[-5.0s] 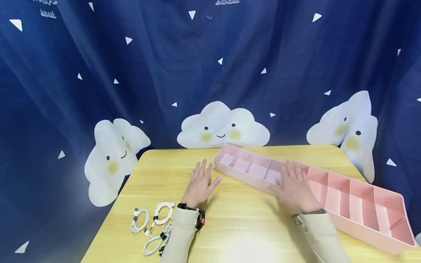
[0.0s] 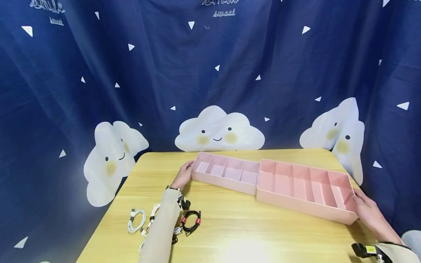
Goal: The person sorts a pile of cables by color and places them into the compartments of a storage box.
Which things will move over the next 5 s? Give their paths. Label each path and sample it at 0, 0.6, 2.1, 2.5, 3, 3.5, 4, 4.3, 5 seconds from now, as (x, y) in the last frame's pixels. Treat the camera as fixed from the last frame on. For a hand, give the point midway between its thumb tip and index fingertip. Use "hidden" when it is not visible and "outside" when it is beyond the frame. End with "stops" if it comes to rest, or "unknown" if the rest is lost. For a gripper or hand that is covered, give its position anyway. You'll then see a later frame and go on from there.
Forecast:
lilac divided storage box: (226, 172) (218, 174) (200, 178) (197, 179) stops
pink divided storage box: (306, 189) (296, 186) (276, 180) (272, 179) stops
left hand: (193, 163) (184, 168) (164, 176) (160, 177) stops
right hand: (356, 189) (343, 183) (315, 172) (310, 171) (309, 171) (307, 171) (306, 171) (304, 169) (302, 169)

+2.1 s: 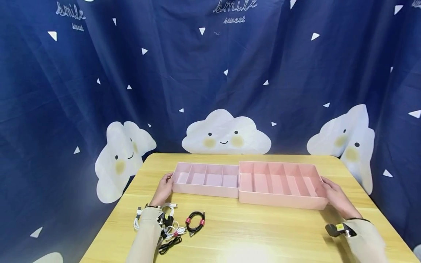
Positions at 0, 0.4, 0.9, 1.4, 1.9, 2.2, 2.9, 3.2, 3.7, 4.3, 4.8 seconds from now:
right hand: (323, 178) (317, 176) (316, 177) (314, 176) (313, 177) (311, 174) (308, 174) stops

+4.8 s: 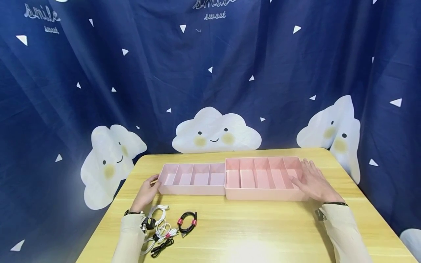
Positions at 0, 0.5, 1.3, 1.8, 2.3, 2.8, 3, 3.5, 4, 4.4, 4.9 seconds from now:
coiled pale gray cable: (144, 225) (144, 225) (144, 225) (144, 225) (144, 225) (144, 225) (144, 225) (135, 226) stops
left hand: (157, 179) (155, 179) (142, 190) (139, 197) (138, 203) (135, 212) (135, 216) (137, 222) stops

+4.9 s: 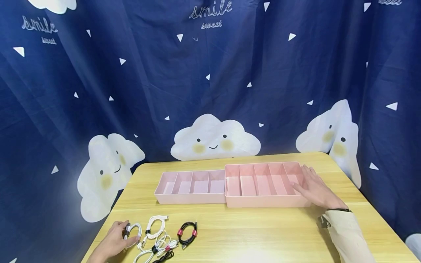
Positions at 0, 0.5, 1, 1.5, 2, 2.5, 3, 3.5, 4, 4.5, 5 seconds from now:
coiled pale gray cable: (133, 234) (135, 234) (136, 231) (134, 230) (134, 230) (133, 228) (138, 223) (146, 218) (154, 210) (160, 205) (167, 200)
left hand: (132, 231) (136, 231) (138, 232) (134, 235) (133, 234) (133, 234) (139, 228) (145, 222) (153, 214) (160, 208) (166, 203)

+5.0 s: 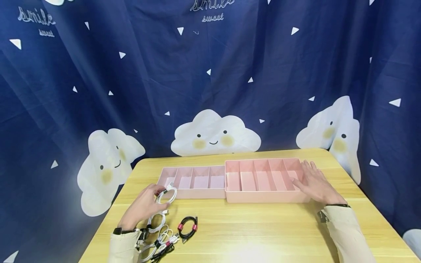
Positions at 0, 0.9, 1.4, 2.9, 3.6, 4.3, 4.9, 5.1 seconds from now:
coiled pale gray cable: (167, 195) (180, 184) (188, 180) (209, 173) (218, 172) (224, 173) (228, 174) (229, 175)
left hand: (166, 199) (178, 187) (189, 182) (209, 177) (216, 175) (223, 176) (227, 177) (227, 178)

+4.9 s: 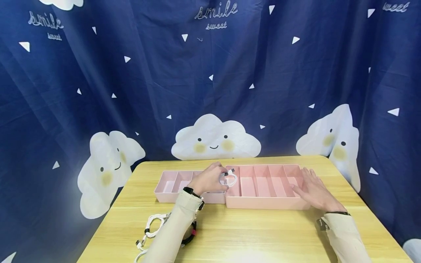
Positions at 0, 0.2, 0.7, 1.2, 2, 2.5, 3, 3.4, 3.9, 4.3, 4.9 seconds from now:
coiled pale gray cable: (228, 178) (229, 179) (231, 181) (231, 182) (233, 183) (233, 184) (234, 184) (231, 184) (231, 185) (233, 185) (235, 184)
left hand: (227, 181) (228, 183) (229, 185) (229, 186) (231, 188) (232, 187) (232, 189) (231, 190) (233, 188) (235, 188) (233, 193)

